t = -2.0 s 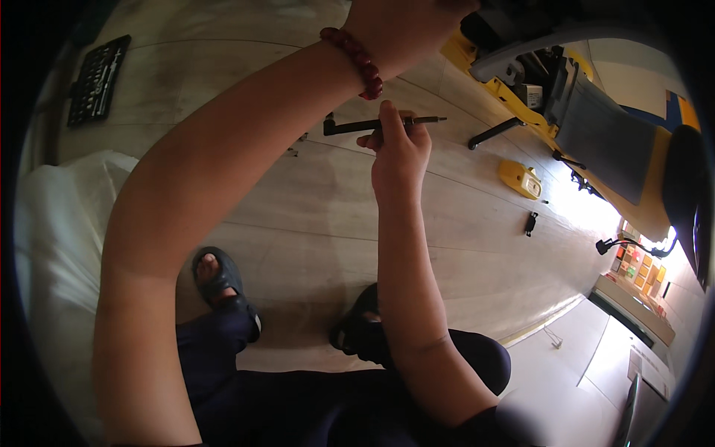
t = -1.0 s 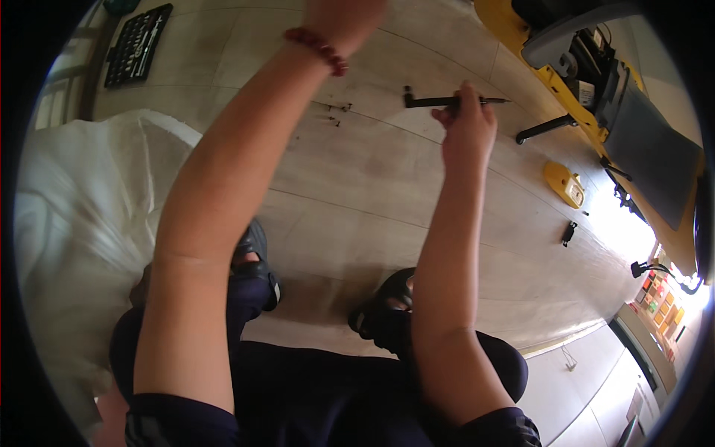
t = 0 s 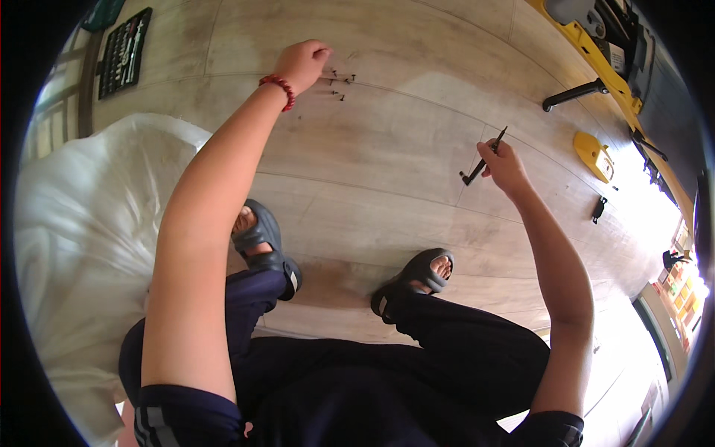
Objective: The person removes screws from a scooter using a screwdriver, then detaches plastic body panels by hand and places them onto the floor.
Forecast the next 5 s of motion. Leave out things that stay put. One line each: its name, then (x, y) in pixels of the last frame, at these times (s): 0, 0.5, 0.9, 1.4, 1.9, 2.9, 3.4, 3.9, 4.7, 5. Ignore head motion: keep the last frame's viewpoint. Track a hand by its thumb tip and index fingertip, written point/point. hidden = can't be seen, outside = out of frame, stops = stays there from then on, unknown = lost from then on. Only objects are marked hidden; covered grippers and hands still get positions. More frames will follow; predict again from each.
black L-shaped screwdriver: (484, 161) (472, 152) (473, 153) (485, 151) (492, 147) (505, 130) (485, 136) (487, 125) hidden hidden
right hand: (475, 147)/(480, 158) (464, 139)/(469, 151) (464, 138)/(468, 151) (476, 135)/(478, 149) (486, 128)/(488, 142) (498, 114)/(492, 127) (482, 142)/(471, 123) (487, 136)/(476, 120) (561, 29)/(577, 27) unknown

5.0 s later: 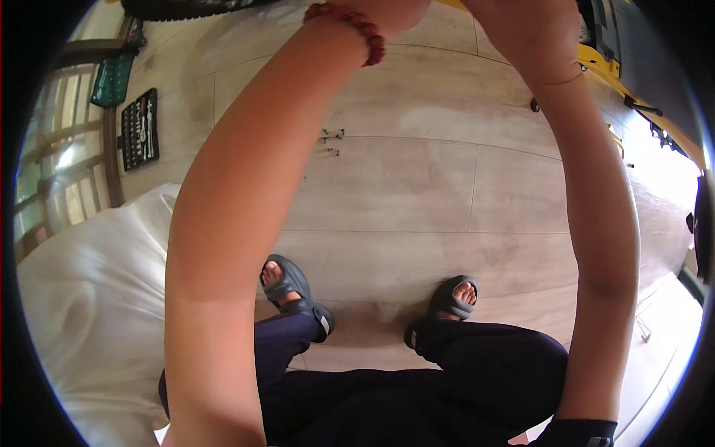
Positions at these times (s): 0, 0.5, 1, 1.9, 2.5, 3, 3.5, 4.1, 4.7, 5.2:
black L-shaped screwdriver: hidden outside outside (580, 63) (606, 113) (567, 70) (581, 73) (585, 77) (581, 84) (580, 83)
long yellow plastic side panel: (587, 56) (587, 56) (587, 56) (523, 33) (513, 28) (511, 27) (517, 31) (526, 35) (529, 40) (525, 42)
left hand: outside outside outside (439, 17)/(441, 11) (416, 3)/outside outside outside outside outside (390, 3)/outside
right hand: outside outside outside (561, 66)/(558, 68) (593, 95)/(582, 98) (560, 29)/(548, 40) (544, 35)/(535, 45) (549, 32)/(537, 41) (552, 39)/(542, 43) (553, 49)/(549, 56)

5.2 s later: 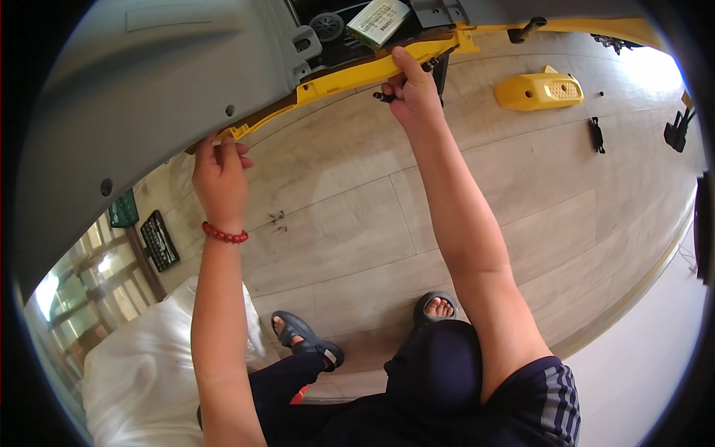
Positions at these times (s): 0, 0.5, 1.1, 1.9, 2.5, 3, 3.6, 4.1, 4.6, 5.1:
black L-shaped screwdriver: (416, 74) (417, 72) (444, 98) (446, 181) stops
long yellow plastic side panel: (344, 77) (346, 74) (351, 69) (343, 70) (353, 77) (352, 78) (352, 74) (349, 78) (346, 82) (321, 86)
left hand: (226, 140)/(226, 129) (320, 66)/(333, 69) (319, 64)/(324, 66) (318, 62)/(326, 64) (306, 75)/(315, 70) (310, 77)/(321, 67) (306, 77)/(316, 68) (304, 70)/(314, 66) (301, 78)/(312, 71) (291, 87)/(301, 76)
right hand: (396, 47)/(399, 56) (393, 45)/(395, 54) (422, 96)/(425, 102) (427, 88)/(427, 83) (402, 40)/(396, 36) (402, 40)/(399, 35) (397, 42)/(395, 34) (398, 38)/(389, 37) (410, 46)/(404, 42) (365, 41)/(359, 39)

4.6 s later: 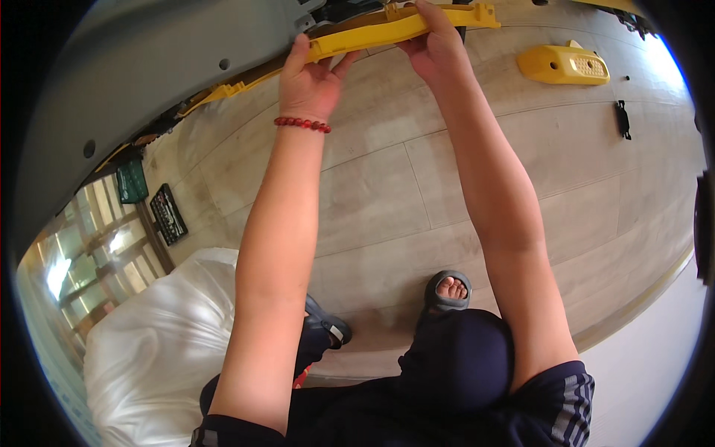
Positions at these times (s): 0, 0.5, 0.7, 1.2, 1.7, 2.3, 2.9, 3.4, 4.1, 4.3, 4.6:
long yellow plastic side panel: (352, 39) (325, 43) (239, 80) (344, 47) (335, 43) (338, 40) (330, 38) (326, 41) (323, 42) (321, 46) (323, 52)
left hand: (302, 35)/(316, 29) (294, 46)/(304, 35) (297, 47)/(308, 34) (308, 49)/(312, 38) (278, 53)/(280, 41) (297, 53)/(267, 51) (236, 85)/(211, 62) (197, 79)/(214, 60) (207, 68)/(235, 59) (209, 77)/(239, 60) (225, 84)/(253, 67)
right hand: (422, 2)/outside outside (375, 6)/outside (384, 8)/(383, 0) (384, 4)/outside (349, 16)/(351, 15) (351, 12)/(356, 12) (352, 13)/(354, 13) (348, 11)/(346, 12) (350, 16)/(345, 15) (346, 20)/(342, 19)

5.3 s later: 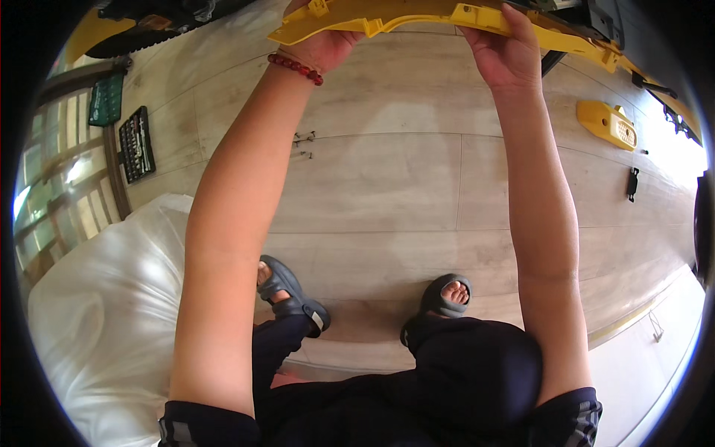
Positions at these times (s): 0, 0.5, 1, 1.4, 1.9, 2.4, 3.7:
long yellow plastic side panel: (452, 12) (459, 33) (472, 65) (425, 170) (394, 197) (399, 191) (401, 187)
left hand: outside (333, 19)/(356, 10) (341, 82)/(367, 49) (306, 201)/(327, 158) (312, 237)/(327, 205) (320, 227)/(336, 200) (319, 195)/(328, 182)
right hand: (509, 7)/outside (495, 31)/(484, 20) (496, 66)/(478, 48) (518, 165)/(501, 146) (513, 189)/(517, 186) (535, 2)/outside (546, 138)/(543, 130)

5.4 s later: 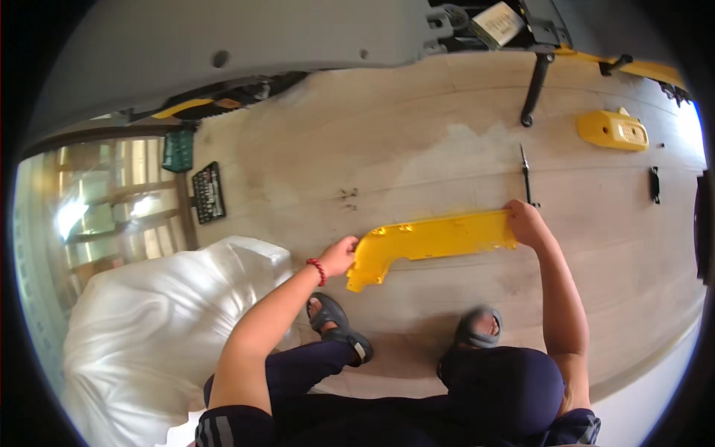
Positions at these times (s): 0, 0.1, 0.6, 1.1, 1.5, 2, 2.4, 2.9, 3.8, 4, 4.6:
large gray plastic body panel: (251, 28) (251, 28) (251, 28) (251, 28) (251, 28) outside (241, 4) (228, 8) outside outside outside
left hand: (348, 253)/(354, 242) (348, 241)/(351, 233) outside (415, 233)/(421, 221) (335, 67)/(338, 57) (328, 78)/(336, 63) (334, 78)/(340, 61) (331, 74)/(333, 61) (377, 27)/(393, 17) (379, 25)/(396, 13) (393, 58)/(395, 43)
right hand: (511, 214)/(503, 209) (510, 212)/(506, 206) (504, 206)/(506, 197) (502, 211)/(503, 201) (490, 205)/(490, 199) (385, 73)/(372, 49) (370, 82)/(360, 52) (356, 62)/(359, 43) (410, 32)/(407, 6) (417, 38)/(406, 13) (447, 63)/(443, 42)

